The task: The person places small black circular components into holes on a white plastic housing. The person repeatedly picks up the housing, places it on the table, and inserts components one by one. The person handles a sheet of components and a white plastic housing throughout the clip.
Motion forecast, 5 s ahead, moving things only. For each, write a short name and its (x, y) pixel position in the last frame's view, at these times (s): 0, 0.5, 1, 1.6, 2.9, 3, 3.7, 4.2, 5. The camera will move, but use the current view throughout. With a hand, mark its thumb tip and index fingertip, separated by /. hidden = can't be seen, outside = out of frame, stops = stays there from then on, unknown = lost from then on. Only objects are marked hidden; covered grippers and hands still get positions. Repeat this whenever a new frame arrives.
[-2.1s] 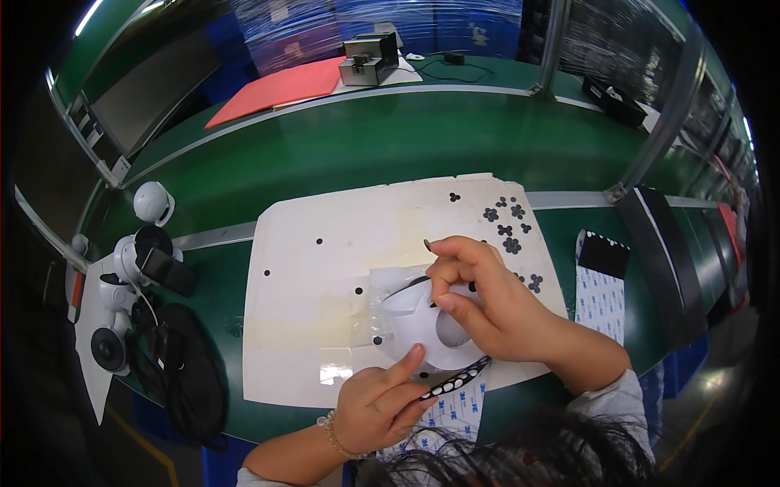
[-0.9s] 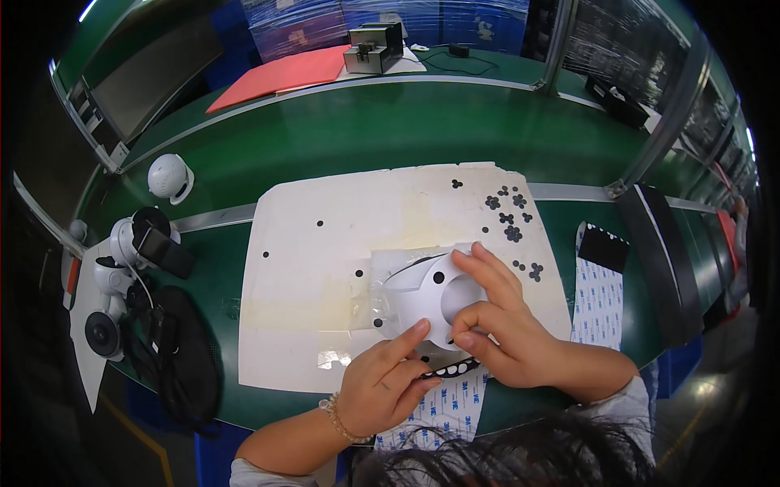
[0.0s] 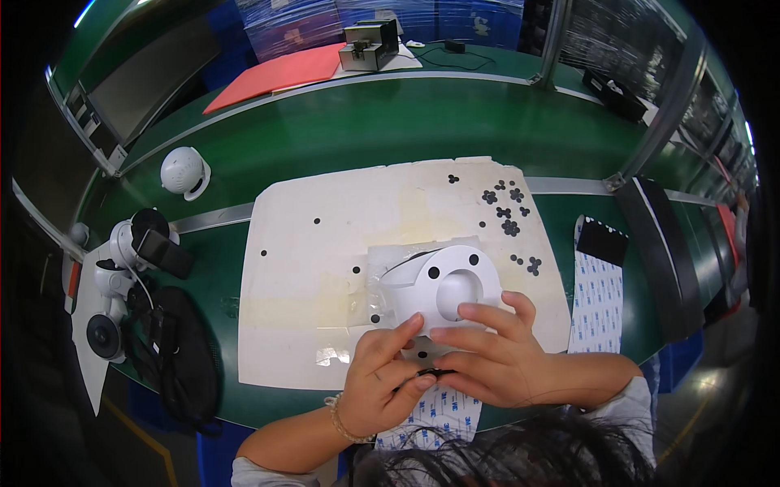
white plastic housing: (436, 292) (438, 291) (445, 290) (448, 291) (513, 127) stops
white plastic housing: (184, 172) (184, 172) (184, 172) (184, 172) (184, 172) (184, 172) (265, 139) (423, 284) (438, 283)
sheet of black adhesive dots: (436, 397) (436, 397) (447, 384) (447, 386) (446, 391) (449, 388) (447, 394) (446, 399) (429, 415)
left hand: (433, 380)/(419, 372) (429, 379)/(416, 373) (429, 380)/(416, 367) (423, 375)/(411, 365) (450, 378)/(441, 363) (454, 379)/(444, 363) (465, 382)/(460, 369) (447, 383)/(434, 365) (433, 400)/(421, 379)
right hand: (450, 379)/(448, 364) (456, 377)/(455, 374) (494, 318)/(490, 313) (487, 332)/(488, 320) (477, 162)/(477, 162) (460, 160)/(461, 160) (310, 152)/(310, 139) (485, 230)/(479, 238) (448, 390)/(443, 382)

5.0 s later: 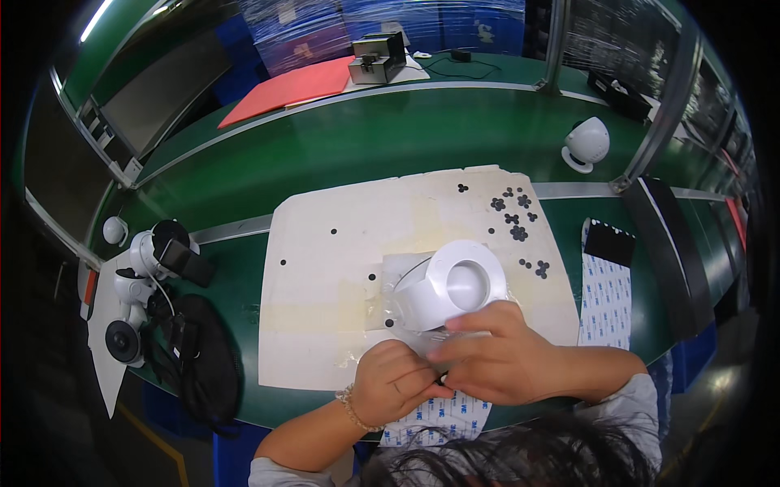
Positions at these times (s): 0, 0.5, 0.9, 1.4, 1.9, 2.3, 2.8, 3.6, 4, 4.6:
white plastic housing: (448, 286) (450, 294) (453, 299) stops
sheet of black adhesive dots: (441, 412) (462, 382) (464, 381) (462, 380) (461, 380) (458, 421) (543, 338) outside (411, 457) (415, 422)
small black round pad: (442, 379) (476, 261) (475, 267) (473, 264) (475, 262) stops
left hand: (445, 398)/(434, 378) (445, 380)/(430, 370) (441, 381)/(427, 373) (439, 377)/(427, 370) (438, 375)/(428, 368) (446, 426)/(429, 407) (465, 441)/(479, 399) outside/(377, 484) (393, 479)/(318, 460) (412, 420)/(364, 393)
right hand: (459, 387)/(454, 379) (482, 256)/(475, 259) (482, 263)/(480, 270) (487, 279)/(484, 261) (486, 294)/(476, 264) (475, 406)/(461, 373) (593, 208)/(573, 203) outside (444, 455)/(422, 439) (448, 387)/(443, 373)

